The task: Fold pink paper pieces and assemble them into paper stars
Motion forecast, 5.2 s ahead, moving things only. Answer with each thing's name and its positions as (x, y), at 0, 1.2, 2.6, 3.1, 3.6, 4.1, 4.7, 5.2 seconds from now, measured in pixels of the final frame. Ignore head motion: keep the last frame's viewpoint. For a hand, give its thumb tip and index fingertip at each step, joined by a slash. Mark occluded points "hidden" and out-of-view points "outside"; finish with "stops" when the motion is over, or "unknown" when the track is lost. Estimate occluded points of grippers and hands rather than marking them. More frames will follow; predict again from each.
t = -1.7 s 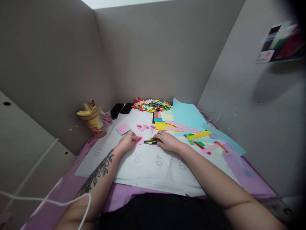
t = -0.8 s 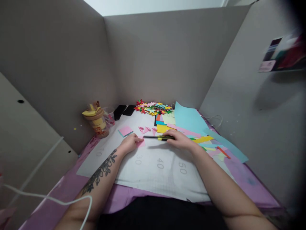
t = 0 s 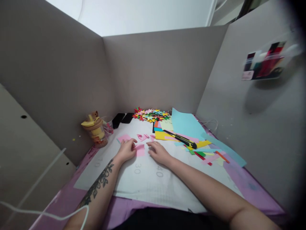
pink paper square: (140, 150) (148, 145) (146, 145) (144, 148) (145, 147) stops
left hand: (134, 150)/(137, 144) (120, 137)/(118, 132) (143, 145)/(143, 140) (147, 150)/(147, 145) (147, 151)/(147, 146) stops
right hand: (151, 151)/(147, 144) (154, 143)/(155, 140) (150, 144)/(153, 146) (148, 147)/(149, 147) (149, 144)/(150, 146) (148, 144)/(151, 147) (148, 146)/(150, 146) (151, 144)/(152, 147)

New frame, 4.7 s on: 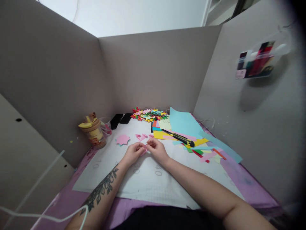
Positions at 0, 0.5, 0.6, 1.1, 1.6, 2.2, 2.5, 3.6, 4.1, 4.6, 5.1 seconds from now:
pink paper square: (145, 148) (146, 147) (145, 147) (146, 147) (146, 147) (145, 147) (145, 146) (145, 148) (144, 147) (145, 143) (144, 141)
left hand: (146, 148)/(145, 149) (145, 148)/(145, 147) (145, 148)/(145, 147) (146, 149)/(144, 146) (145, 148)/(144, 147) (145, 149)/(144, 145) (146, 151)/(145, 143) (146, 150)/(145, 143) (146, 149)/(146, 146) (146, 147)/(144, 145) (145, 147)/(142, 143)

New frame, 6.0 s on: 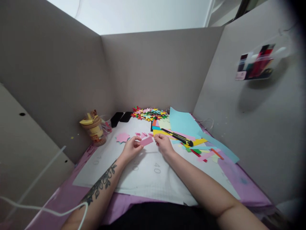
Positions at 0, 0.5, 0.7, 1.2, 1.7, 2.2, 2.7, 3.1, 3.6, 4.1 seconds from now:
pink paper square: (146, 141) (146, 141) (146, 145) (143, 146) (149, 148) (151, 150) stops
left hand: (143, 146)/(141, 141) (142, 147)/(141, 139) (143, 147)/(143, 138) (139, 146)/(140, 142) (157, 162)/(165, 154) (154, 161)/(156, 158) (152, 161)/(154, 160) stops
right hand: (154, 136)/(155, 139) (150, 144)/(148, 145) (151, 146)/(147, 148) (147, 149)/(145, 151) (155, 155)/(150, 152) (157, 153)/(155, 154) (155, 149)/(155, 151) (154, 149)/(155, 150) (153, 149)/(154, 150) (158, 145)/(158, 143)

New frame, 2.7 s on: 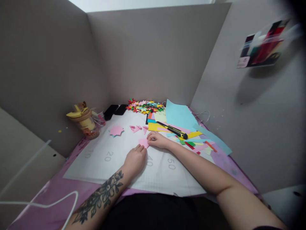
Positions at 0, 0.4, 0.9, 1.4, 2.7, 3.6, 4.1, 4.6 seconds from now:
left hand: (144, 154)/(147, 153) (144, 154)/(145, 153) (144, 154)/(146, 152) (143, 154)/(145, 152) (142, 147)/(145, 149) (143, 148)/(147, 148) (144, 151)/(146, 150) (143, 151)/(147, 150)
right hand: (148, 143)/(149, 144) (147, 142)/(148, 143) (147, 142)/(148, 143) (152, 139)/(152, 136) (150, 147)/(146, 150) (146, 142)/(147, 143) (149, 142)/(149, 139) (153, 149)/(146, 150)

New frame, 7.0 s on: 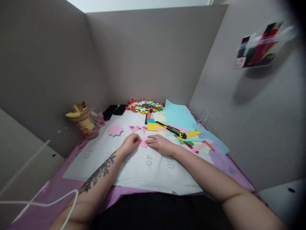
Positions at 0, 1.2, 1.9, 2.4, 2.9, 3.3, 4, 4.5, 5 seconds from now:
left hand: (139, 142)/(140, 142) (141, 138)/(142, 136) (139, 149)/(146, 146) unknown
right hand: (153, 147)/(147, 148) (143, 143)/(142, 142) (149, 144)/(147, 147) (148, 145)/(148, 146) (148, 142)/(148, 143) (147, 141)/(148, 143) (147, 142)/(148, 142) (147, 141)/(148, 142) (154, 136)/(150, 136)

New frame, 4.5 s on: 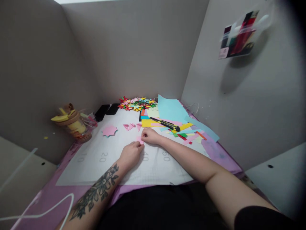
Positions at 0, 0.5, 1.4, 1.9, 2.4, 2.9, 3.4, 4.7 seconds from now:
left hand: (139, 150)/(142, 149) (140, 150)/(145, 150) (132, 148)/(138, 147) (137, 142)/(140, 131) (138, 142)/(142, 139) (139, 143)/(140, 144) (138, 140)/(138, 142) (138, 139)/(137, 140)
right hand: (143, 138)/(143, 138) (149, 132)/(144, 133) unknown

